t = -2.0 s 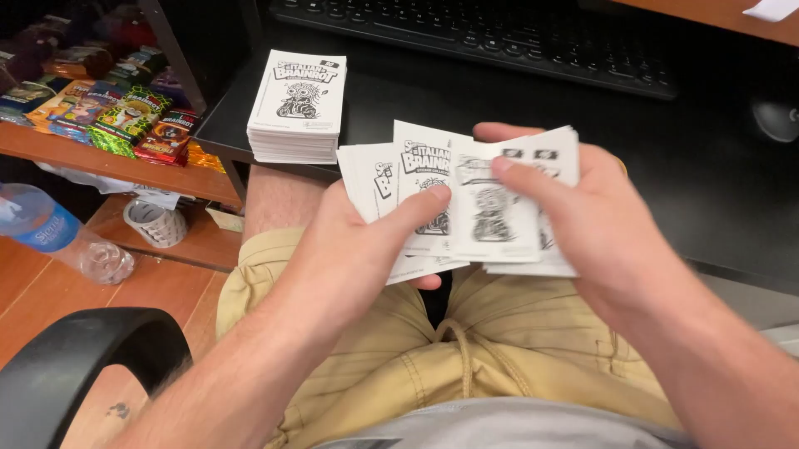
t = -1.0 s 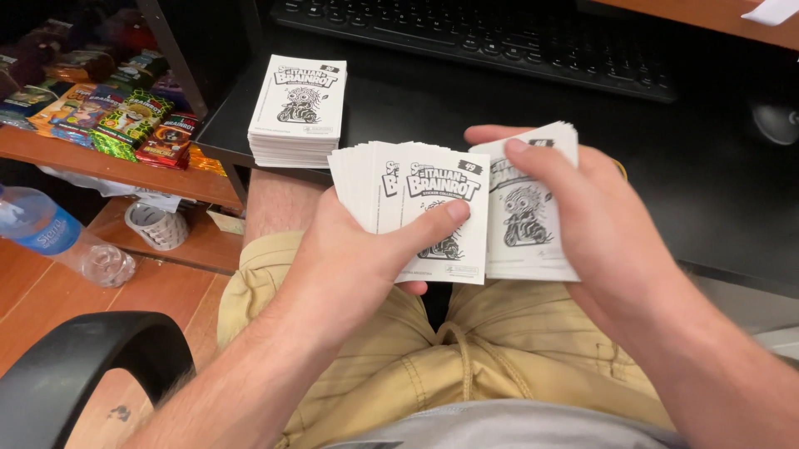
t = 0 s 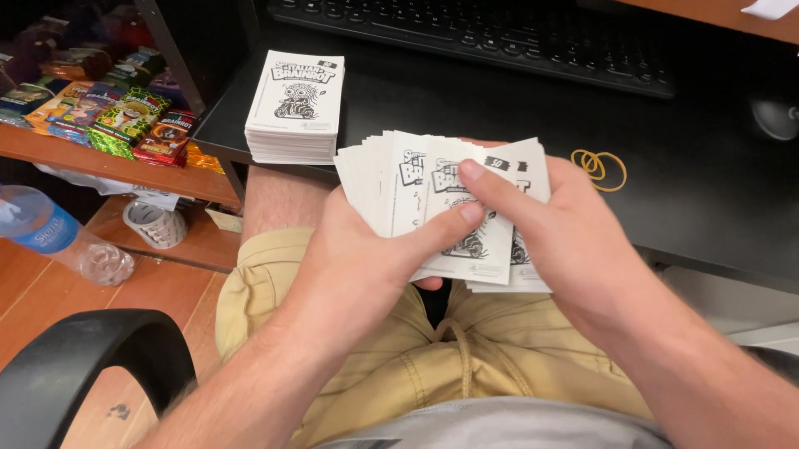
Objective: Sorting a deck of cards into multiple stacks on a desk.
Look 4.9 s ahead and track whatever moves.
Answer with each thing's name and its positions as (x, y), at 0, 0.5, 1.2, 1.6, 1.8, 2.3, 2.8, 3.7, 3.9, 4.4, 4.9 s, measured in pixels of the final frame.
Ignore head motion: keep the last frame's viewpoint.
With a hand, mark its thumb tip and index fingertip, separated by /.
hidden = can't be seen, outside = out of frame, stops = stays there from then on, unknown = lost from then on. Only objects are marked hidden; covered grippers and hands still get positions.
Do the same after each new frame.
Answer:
fanned bunch of white cards: (419, 207) (408, 214) (387, 212) (392, 219) (399, 233) (406, 242) (414, 242) (391, 219) (402, 234) (413, 247) (437, 255)
small stack of white cards: (522, 217) (558, 167) (480, 192) (481, 199) (473, 198) (472, 200) (495, 167) (486, 166) stops
left hand: (480, 211)/(471, 180) (438, 183)/(455, 186) (457, 191)/(457, 166) (455, 160)/(491, 164) (435, 136)/(503, 177) (454, 147)/(503, 197) (465, 173)/(502, 207) (434, 223)/(434, 188) (453, 238)/(449, 203) (454, 234)/(456, 199) (489, 268)/(496, 219)
right hand: (462, 168)/(440, 186) (556, 120)/(518, 91) (499, 131)/(490, 98) (439, 282)/(471, 194) (433, 291)/(469, 193) (441, 287)/(442, 73) (454, 233)/(499, 116) (531, 113)/(545, 108) (529, 170)/(515, 151) (496, 199)/(449, 201) (466, 218)/(425, 232)

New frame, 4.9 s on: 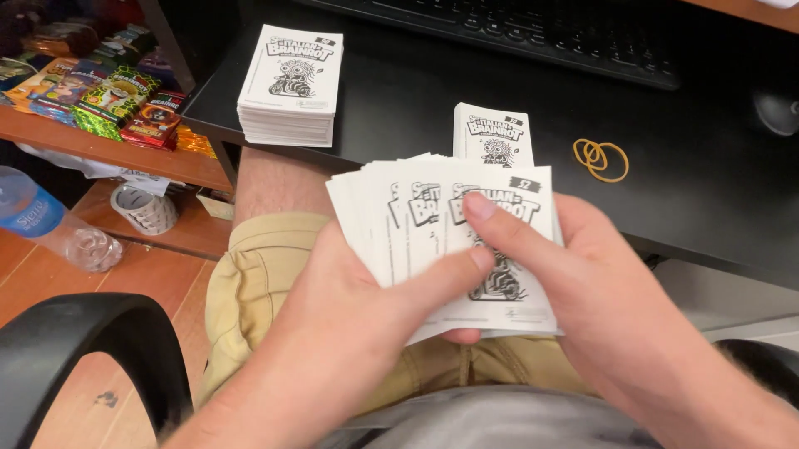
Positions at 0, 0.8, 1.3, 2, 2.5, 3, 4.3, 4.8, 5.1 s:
fanned bunch of white cards: (437, 242) (411, 233) (400, 228) (405, 225) (390, 219) (402, 224) (404, 221) (383, 212) (386, 218)
bunch of white numbered cards: (553, 247) (533, 261) (549, 227) (551, 215) (526, 222) (538, 222) (544, 210) (525, 209) (529, 208)
left hand: (491, 255)/(498, 206) (474, 236)/(453, 203) (455, 226)/(440, 193) (448, 221)/(436, 199) (448, 211)/(452, 181) (457, 228)/(437, 192) (443, 218)/(438, 197) (431, 213)/(431, 188) (441, 224)/(427, 197)
right hand: (468, 203)/(424, 218) (458, 195)/(419, 198) (510, 180)/(483, 154) (535, 159)/(486, 130) (492, 180)/(473, 138) (496, 156)/(449, 144) (501, 154)/(468, 140) (502, 162)/(471, 122) (519, 152)/(466, 128)

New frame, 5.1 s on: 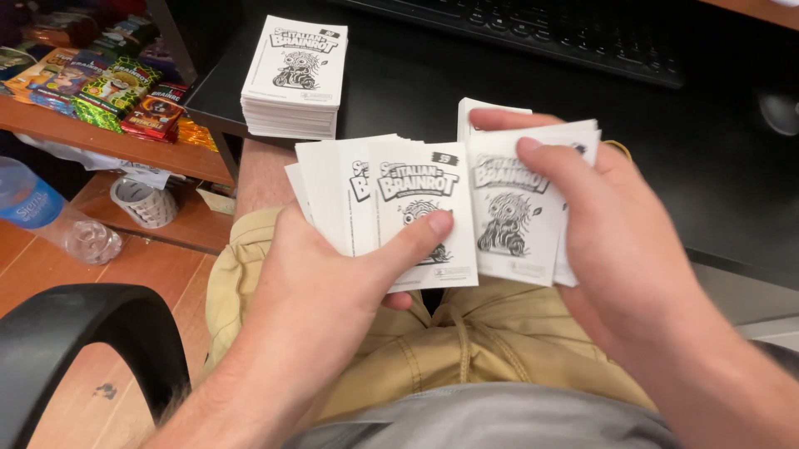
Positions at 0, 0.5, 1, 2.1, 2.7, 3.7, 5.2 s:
fanned bunch of white cards: (390, 212) (396, 208) (413, 213) (387, 200) (398, 207) (409, 216) (398, 211)
bunch of white numbered cards: (532, 203) (549, 192) (528, 222) (544, 191) (540, 200) (519, 236) (552, 189)
left hand: (444, 219)/(430, 192) (439, 200)/(434, 175) (470, 213)/(465, 190) (431, 194)/(424, 175) (438, 204)/(440, 183) (486, 225)/(464, 183) (436, 200)/(440, 202)
right hand: (524, 147)/(470, 123) (536, 147)/(489, 112) (446, 172)/(424, 194) (542, 129)/(484, 110) (519, 159)/(479, 125) (462, 168)/(459, 175) (525, 147)/(481, 118)

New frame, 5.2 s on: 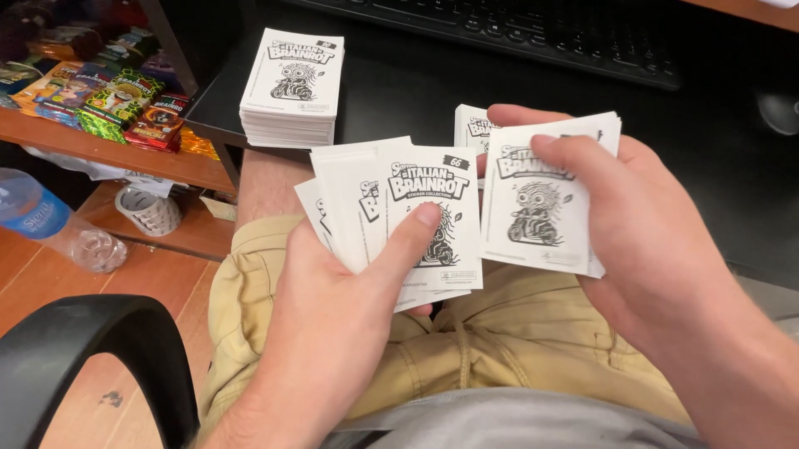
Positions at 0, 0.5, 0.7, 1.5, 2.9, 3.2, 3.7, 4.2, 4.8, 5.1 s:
bunch of white numbered cards: (547, 195) (492, 222) (545, 193) (550, 185) (528, 208) (520, 223) (533, 206) (550, 193) (526, 201) (511, 231)
left hand: (431, 208)/(436, 210) (436, 212)/(444, 207) (435, 215)/(435, 203) (430, 213)/(415, 191) (459, 222)/(443, 208) (452, 216)/(445, 201) (434, 208)/(426, 193) (426, 207)/(430, 194) (425, 206)/(426, 195) (455, 219)/(437, 195)
right hand: (519, 155)/(476, 126) (466, 175)/(437, 188) (534, 144)/(491, 122) (547, 134)/(500, 109) (461, 165)/(417, 164) (468, 173)/(434, 177) (522, 148)/(477, 140) (541, 153)/(498, 120) (509, 159)/(472, 136) (453, 172)/(412, 186)

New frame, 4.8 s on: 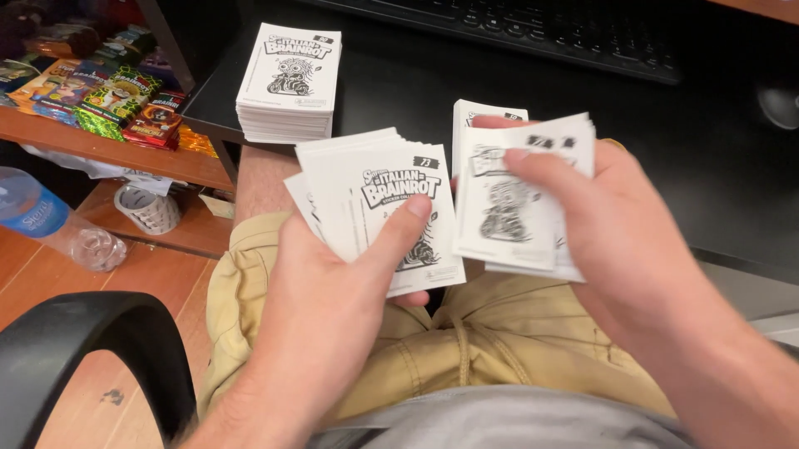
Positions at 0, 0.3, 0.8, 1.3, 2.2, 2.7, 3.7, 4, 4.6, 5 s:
fanned bunch of white cards: (380, 212) (392, 218) (389, 213) (391, 214) (380, 219) (402, 221) (395, 213) (376, 208) (386, 212) (398, 206)
bunch of white numbered cards: (524, 197) (509, 228) (531, 195) (538, 194) (498, 211) (510, 226) (541, 195) (490, 220) (508, 207) (509, 222)
left hand: (423, 203)/(424, 192) (453, 216)/(435, 192) (436, 206)/(425, 188) (435, 202)/(433, 197) (426, 201)/(437, 195) (459, 211)/(449, 194) (444, 210)/(434, 190) (455, 210)/(437, 178) (423, 199)/(435, 202) (449, 200)/(442, 192)
right hand: (507, 155)/(470, 132) (451, 168)/(409, 183) (520, 152)/(463, 123) (488, 153)/(445, 135) (476, 168)/(447, 126) (447, 173)/(408, 184) (482, 150)/(437, 142) (466, 167)/(440, 159) (494, 156)/(459, 128) (444, 162)/(405, 173)

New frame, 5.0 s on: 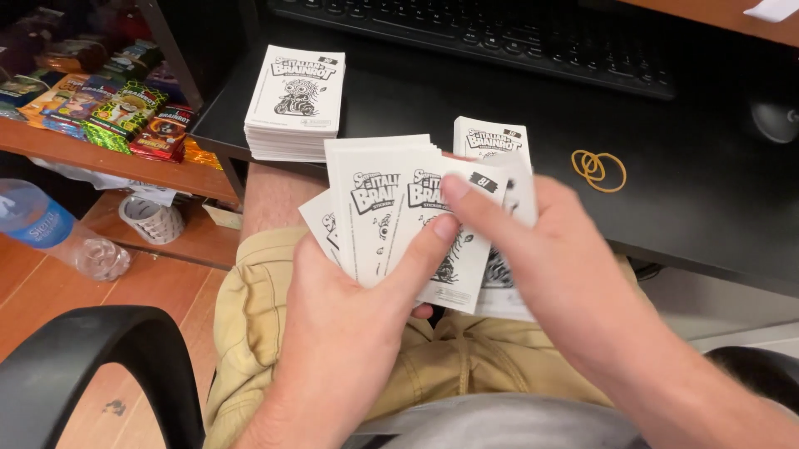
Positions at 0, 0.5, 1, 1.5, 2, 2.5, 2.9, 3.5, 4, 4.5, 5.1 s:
fanned bunch of white cards: (399, 222) (388, 221) (390, 210) (397, 217) (399, 224) (397, 218) (399, 232) (406, 228) (412, 222) (414, 223) (417, 235)
bunch of white numbered cards: (507, 237) (503, 221) (542, 194) (524, 210) (511, 235) (549, 208) (496, 231) (527, 224) (558, 197) (564, 197) (551, 204)
left hand: (449, 217)/(442, 208) (437, 202)/(428, 181) (425, 207)/(414, 191) (437, 219)/(424, 201) (455, 229)/(445, 204) (435, 219)/(426, 207) (455, 234)/(449, 218) (445, 224)/(438, 208) (431, 217)/(453, 220) (443, 225)/(436, 203) (459, 228)/(460, 221)
right hand: (444, 180)/(407, 189) (468, 152)/(444, 168) (531, 145)/(491, 114) (524, 161)/(475, 134) (462, 191)/(435, 179) (559, 167)/(499, 132) (473, 182)/(442, 174) (496, 165)/(456, 152) (569, 156)/(515, 125) (576, 157)/(517, 120) (531, 153)/(488, 133)

